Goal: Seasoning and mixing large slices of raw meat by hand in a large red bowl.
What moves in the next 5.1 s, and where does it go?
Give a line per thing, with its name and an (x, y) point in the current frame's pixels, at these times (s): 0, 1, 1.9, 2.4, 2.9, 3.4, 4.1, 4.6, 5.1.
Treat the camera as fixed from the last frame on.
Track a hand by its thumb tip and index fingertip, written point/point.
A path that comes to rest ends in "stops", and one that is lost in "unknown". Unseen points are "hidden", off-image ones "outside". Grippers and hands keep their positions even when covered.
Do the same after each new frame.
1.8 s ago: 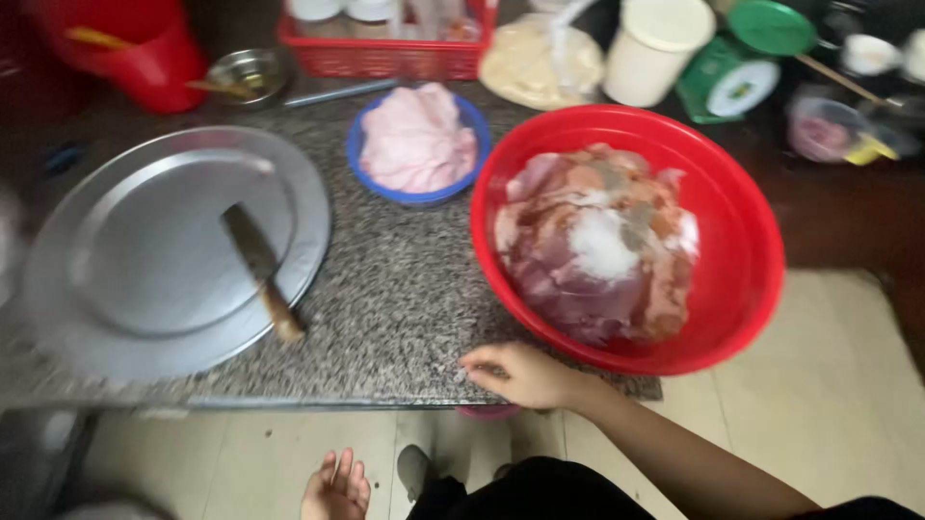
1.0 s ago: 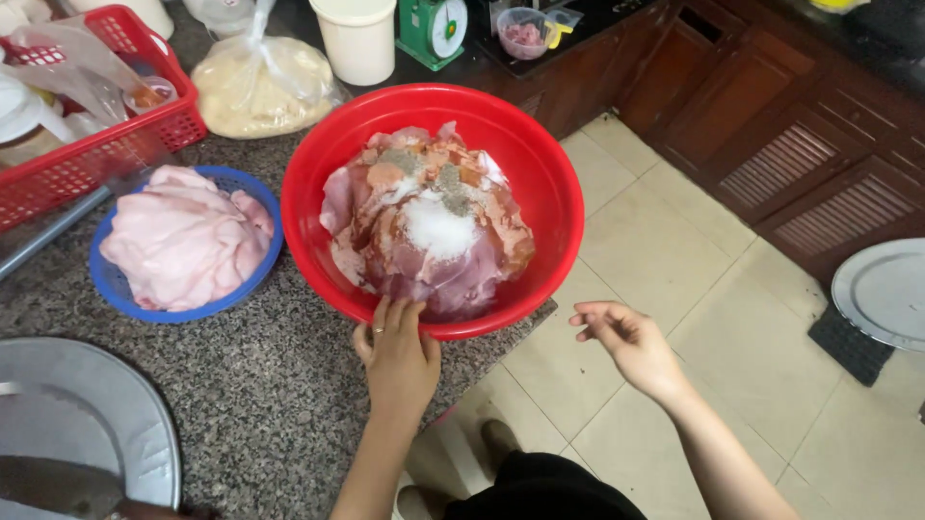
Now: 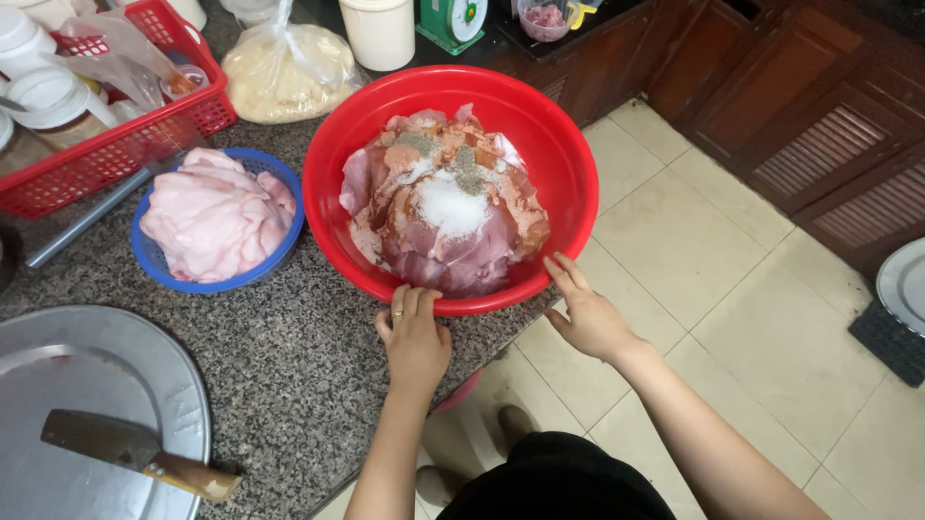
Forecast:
large red plastic bowl: (449, 191) (449, 191) (449, 191) (449, 191) (449, 191) (449, 191) (451, 184) (450, 240) (392, 373)
pile of seasoned raw meat slices: (444, 204) (444, 204) (444, 204) (444, 204) (444, 204) (444, 204) (445, 198) (445, 250) (391, 362)
left hand: (434, 326)/(439, 299) (437, 331)/(438, 300) (438, 327)/(438, 297) (436, 325)/(438, 298) (435, 326)/(437, 297) (435, 325)/(437, 298) (434, 290)/(440, 289) (399, 372)/(405, 359) (229, 476)/(247, 461)
right hand: (552, 314)/(544, 262) (530, 287)/(537, 239) (529, 292)/(517, 267) (534, 300)/(535, 257) (539, 314)/(532, 275) (539, 314)/(531, 276) (534, 301)/(526, 268) (519, 389)/(511, 347) (478, 443)/(451, 423)

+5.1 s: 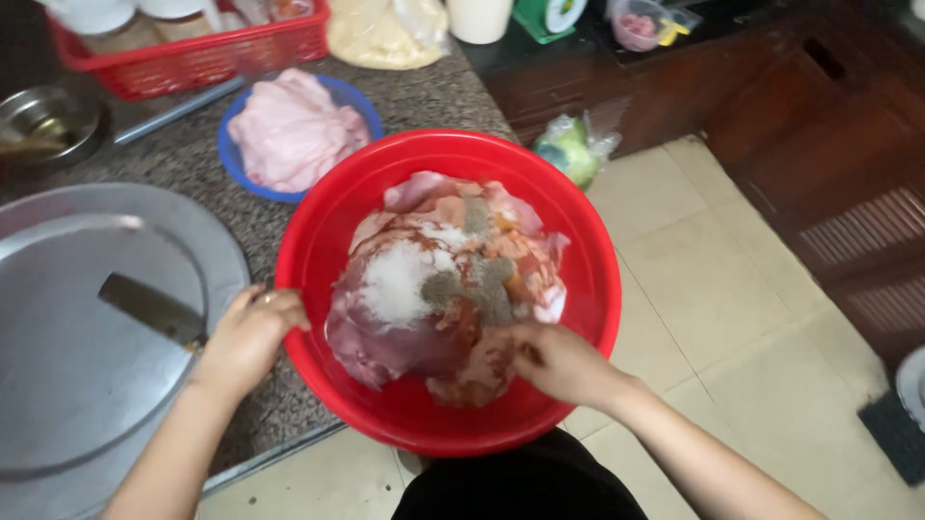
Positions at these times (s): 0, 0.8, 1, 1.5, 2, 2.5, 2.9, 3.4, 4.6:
large red plastic bowl: (448, 292) (473, 291) (472, 291) (454, 287) (443, 295) stops
pile of seasoned raw meat slices: (445, 286) (463, 289) (466, 287) (434, 286) (424, 300) (428, 292) (429, 295) (436, 290) (437, 290)
left hand: (288, 337)/(305, 329) (298, 318)/(277, 296) (297, 319)/(275, 296) (285, 312)/(264, 287) (278, 318)/(258, 293) (285, 316)/(262, 291) (285, 314)/(263, 291) (353, 314)/(307, 302) (456, 340)/(374, 328)
right hand: (516, 366)/(494, 345) (397, 351)/(383, 311) (477, 360)/(453, 338) (480, 280)/(476, 282) (442, 224)/(442, 190) (359, 372)/(343, 319) (479, 333)/(462, 323) (505, 217)/(515, 200) (453, 347)/(427, 288)

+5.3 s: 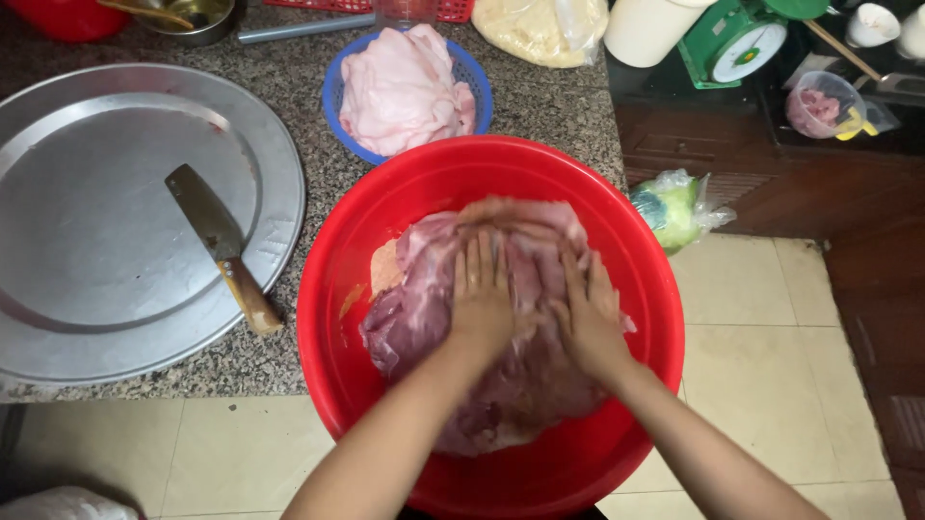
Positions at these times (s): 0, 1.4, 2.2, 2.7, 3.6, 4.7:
pile of seasoned raw meat slices: (494, 324) (492, 318) (476, 335) (489, 329) (477, 326) (492, 298)
left hand: (543, 319)/(500, 247) (475, 249)/(445, 261) (523, 390)/(502, 279) (502, 291)/(475, 222) (441, 358)/(355, 371) (459, 240)/(451, 164)
right hand: (550, 299)/(565, 246) (533, 217)/(532, 240) (529, 309)/(591, 299) (487, 358)/(540, 281) (386, 294)/(400, 282) (601, 299)/(639, 281)

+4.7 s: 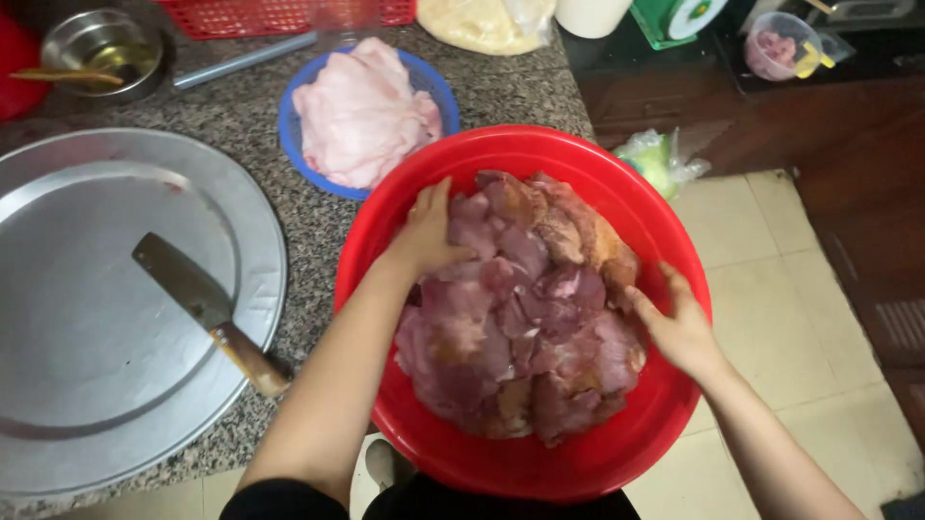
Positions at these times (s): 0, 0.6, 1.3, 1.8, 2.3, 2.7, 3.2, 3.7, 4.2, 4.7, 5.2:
pile of seasoned raw meat slices: (517, 306) (526, 300) (507, 336) (541, 356) (516, 325) (520, 329) (503, 310) (530, 361) (506, 352) (479, 333) (491, 334)
left hand: (473, 254)/(449, 178) (475, 244)/(431, 248) (459, 331)/(445, 319) (533, 308)/(495, 301) (428, 260)/(386, 258) (453, 202)/(413, 230) (466, 180)/(443, 207) (517, 332)/(511, 291) (558, 495)/(558, 400) (518, 412)/(520, 331) (524, 405)/(531, 336)
right hand: (628, 288)/(659, 261) (573, 227)/(580, 261) (516, 302)/(497, 292) (537, 261)/(522, 254) (613, 278)/(608, 269) (597, 196)/(584, 225) (508, 200)/(501, 207) (542, 368)/(546, 305) (543, 473)/(561, 382) (539, 356)/(538, 305) (579, 349)/(558, 316)

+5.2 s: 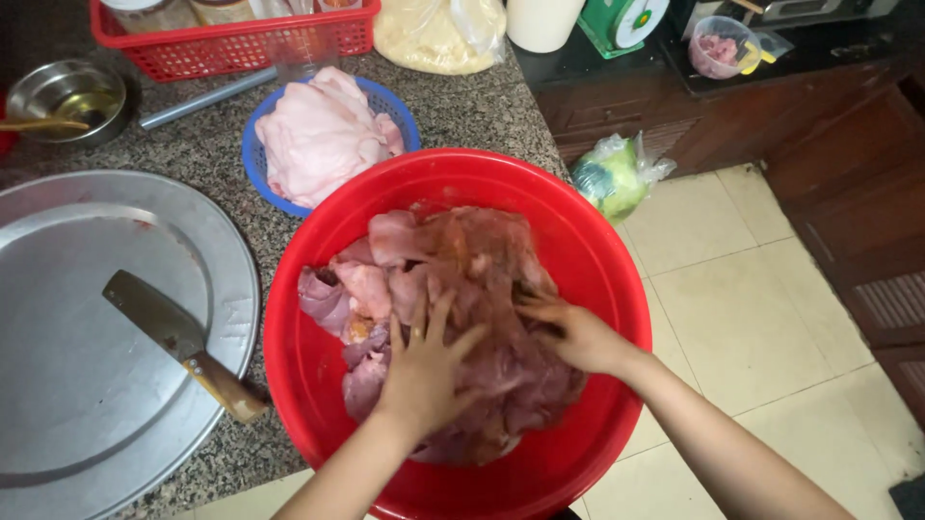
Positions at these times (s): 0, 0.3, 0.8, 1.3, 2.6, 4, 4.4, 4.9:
pile of seasoned raw meat slices: (445, 332) (455, 335) (451, 334) (455, 335) (443, 331) (446, 347) (463, 351) (470, 342)
left hand: (480, 398)/(483, 330) (447, 276)/(421, 247) (441, 209)/(420, 252) (457, 329)/(390, 236) (433, 375)/(432, 273) (272, 294)/(330, 319) (382, 280)/(395, 294) (531, 333)/(523, 279)
right hand: (534, 340)/(511, 310) (559, 269)/(583, 300) (469, 209)/(501, 231) (445, 273)/(432, 215) (474, 328)/(453, 283) (310, 279)/(353, 264) (380, 302)/(388, 266) (511, 397)/(530, 350)

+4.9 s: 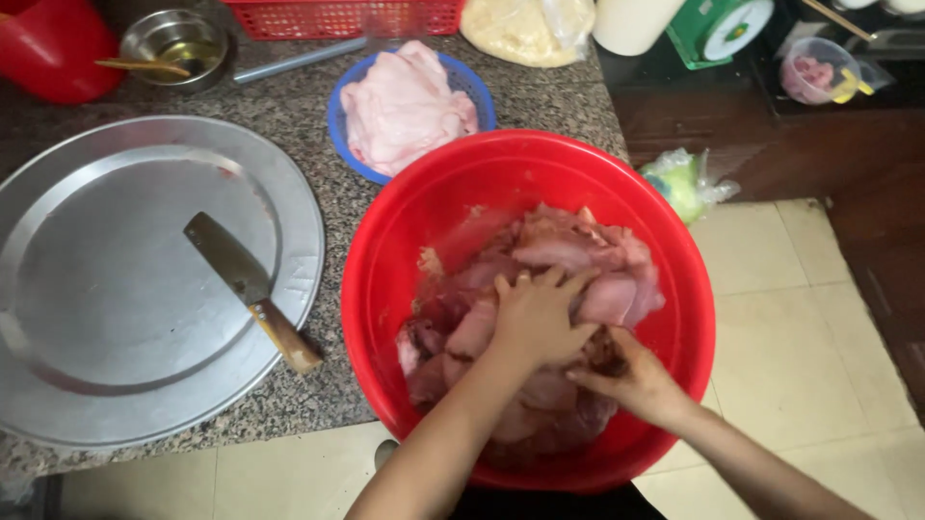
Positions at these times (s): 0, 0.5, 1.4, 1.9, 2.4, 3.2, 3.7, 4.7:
pile of seasoned raw meat slices: (528, 329) (527, 328) (528, 307) (525, 329) (523, 322) (517, 311) (517, 339) (509, 321)
left hand: (594, 328)/(591, 276) (564, 294)/(537, 211) (473, 247)/(472, 254) (580, 330)/(492, 262) (625, 307)/(622, 235) (514, 243)/(463, 246) (590, 319)/(521, 293) (438, 327)/(454, 240)
right hand: (559, 388)/(582, 346) (599, 310)/(628, 281) (465, 228)/(440, 225) (537, 281)/(523, 268) (629, 302)/(647, 264) (483, 218)/(495, 224) (446, 312)/(455, 285) (520, 424)/(498, 307)

